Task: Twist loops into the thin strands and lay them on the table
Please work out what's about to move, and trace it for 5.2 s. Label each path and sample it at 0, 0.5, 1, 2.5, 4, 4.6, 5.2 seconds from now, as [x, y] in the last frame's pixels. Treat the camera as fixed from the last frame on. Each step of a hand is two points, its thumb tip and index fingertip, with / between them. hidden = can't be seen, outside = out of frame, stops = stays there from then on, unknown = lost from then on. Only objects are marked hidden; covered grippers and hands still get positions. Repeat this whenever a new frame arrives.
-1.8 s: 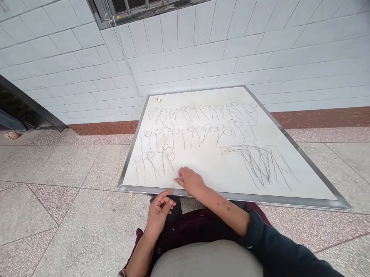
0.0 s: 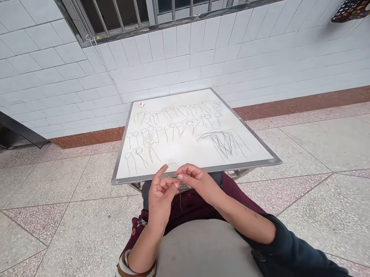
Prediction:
thin dark wire strand: [177, 175] [177, 175] [180, 176] [179, 176] [185, 176] [181, 177] [184, 173]
left hand: [177, 182]/[167, 166] [170, 179]/[165, 166] [171, 179]/[167, 165] [174, 176]/[173, 163] [157, 179]/[158, 166] [173, 181]/[178, 167] [179, 175]/[182, 162]
right hand: [177, 175]/[176, 176] [179, 175]/[178, 178] [182, 170]/[181, 174] [185, 179]/[180, 181] [191, 176]/[187, 179] [187, 179]/[184, 179] [190, 176]/[188, 179]

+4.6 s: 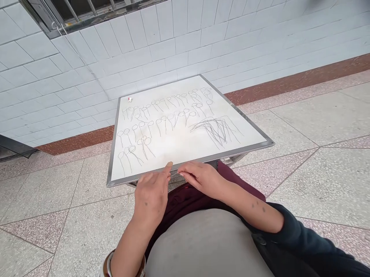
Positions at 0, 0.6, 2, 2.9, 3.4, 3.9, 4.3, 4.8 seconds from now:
thin dark wire strand: [176, 172] [180, 168] [180, 177] [174, 174] [173, 176] [169, 177] [169, 177] [167, 180]
left hand: [167, 179]/[171, 163] [173, 172]/[176, 157] [171, 169]/[168, 153] [170, 170]/[168, 156] [169, 170]/[167, 157] [165, 169]/[163, 157] [163, 170]/[152, 152] [150, 170]/[146, 157]
right hand: [182, 174]/[179, 174] [185, 171]/[183, 174] [178, 168]/[176, 176] [177, 176]/[174, 179] [175, 180]/[171, 180] [173, 182]/[170, 184] [173, 183]/[170, 187] [174, 182]/[175, 188]

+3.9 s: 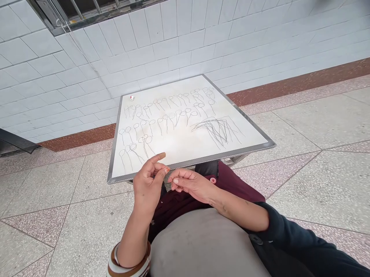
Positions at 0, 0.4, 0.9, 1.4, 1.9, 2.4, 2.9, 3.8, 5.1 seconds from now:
thin dark wire strand: [170, 175] [169, 175] [167, 177] [180, 175] [169, 175] [175, 170] [201, 148] [211, 121] hidden
left hand: [166, 167]/[164, 155] [163, 167]/[154, 150] [151, 168]/[147, 155] [139, 171]/[132, 157] [160, 176]/[157, 159] [159, 177]/[158, 161] [143, 172]/[138, 162] [164, 179]/[162, 174] [162, 181]/[163, 181]
right hand: [174, 180]/[170, 182] [173, 181]/[171, 185] [175, 180]/[175, 186] [190, 177]/[191, 181] [171, 179]/[168, 174] [178, 170]/[177, 173] [201, 147]/[200, 150] [198, 129]/[199, 127] [153, 154]/[154, 153]

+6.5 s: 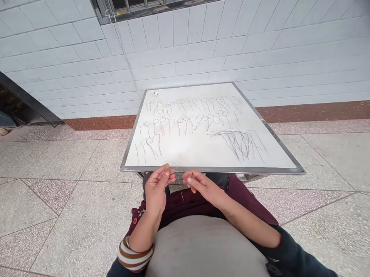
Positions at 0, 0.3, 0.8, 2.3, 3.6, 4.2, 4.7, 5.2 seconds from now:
thin dark wire strand: [178, 177] [185, 182] [191, 175] [210, 169] [195, 180] [196, 176] [193, 186] [184, 187]
left hand: [169, 172]/[168, 166] [178, 178]/[178, 172] [171, 179]/[169, 166] [157, 188]/[156, 171] [171, 187]/[174, 170] [182, 182]/[180, 163] [185, 184]/[181, 166] [179, 189]/[178, 169]
right hand: [186, 178]/[184, 179] [185, 175]/[185, 175] [191, 174]/[189, 176] [209, 169]/[202, 172] [197, 178]/[190, 181] [192, 178]/[185, 177] [187, 183]/[186, 188] [184, 188]/[186, 194]

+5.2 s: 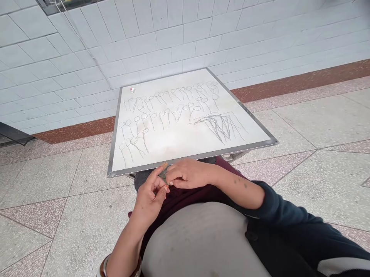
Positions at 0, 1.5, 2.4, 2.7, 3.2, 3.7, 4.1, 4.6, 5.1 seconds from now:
thin dark wire strand: [171, 183] [175, 175] [175, 170] [173, 166] [175, 169] [173, 167] [173, 170] stops
left hand: [168, 186]/[165, 165] [166, 178]/[164, 160] [168, 176]/[163, 158] [161, 167]/[157, 156] [170, 170]/[165, 153] [169, 166]/[163, 150] [171, 167]/[164, 152] [170, 166]/[165, 154] [168, 166]/[160, 150]
right hand: [173, 183]/[176, 189] [178, 170]/[177, 179] [177, 168]/[173, 171] [178, 166]/[173, 170] [178, 169]/[176, 171] [177, 165]/[175, 173] [176, 170]/[172, 175] stops

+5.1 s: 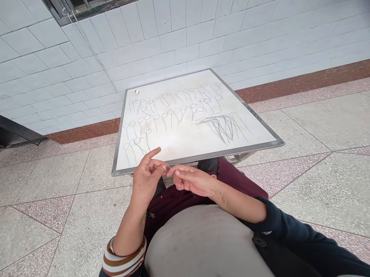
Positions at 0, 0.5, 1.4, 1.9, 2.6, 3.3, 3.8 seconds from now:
left hand: [167, 165]/[160, 149] [163, 164]/[159, 152] [163, 164]/[160, 152] [168, 169]/[166, 155] [166, 165]/[164, 154] [161, 166]/[159, 154] [162, 165]/[159, 154]
right hand: [176, 170]/[169, 175] [174, 178]/[167, 179] [174, 169]/[172, 175] [171, 173]/[171, 177] [173, 174]/[170, 179] [176, 178]/[173, 183] [175, 177]/[171, 180]

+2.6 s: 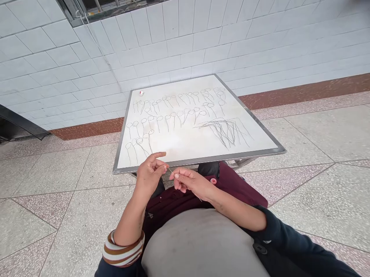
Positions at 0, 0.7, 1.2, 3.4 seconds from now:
thin dark wire strand: [172, 172] [171, 174] [173, 174] [213, 144]
right hand: [174, 174]/[170, 179] [176, 179]/[174, 184] [176, 178]/[171, 181] [201, 155]/[196, 155]

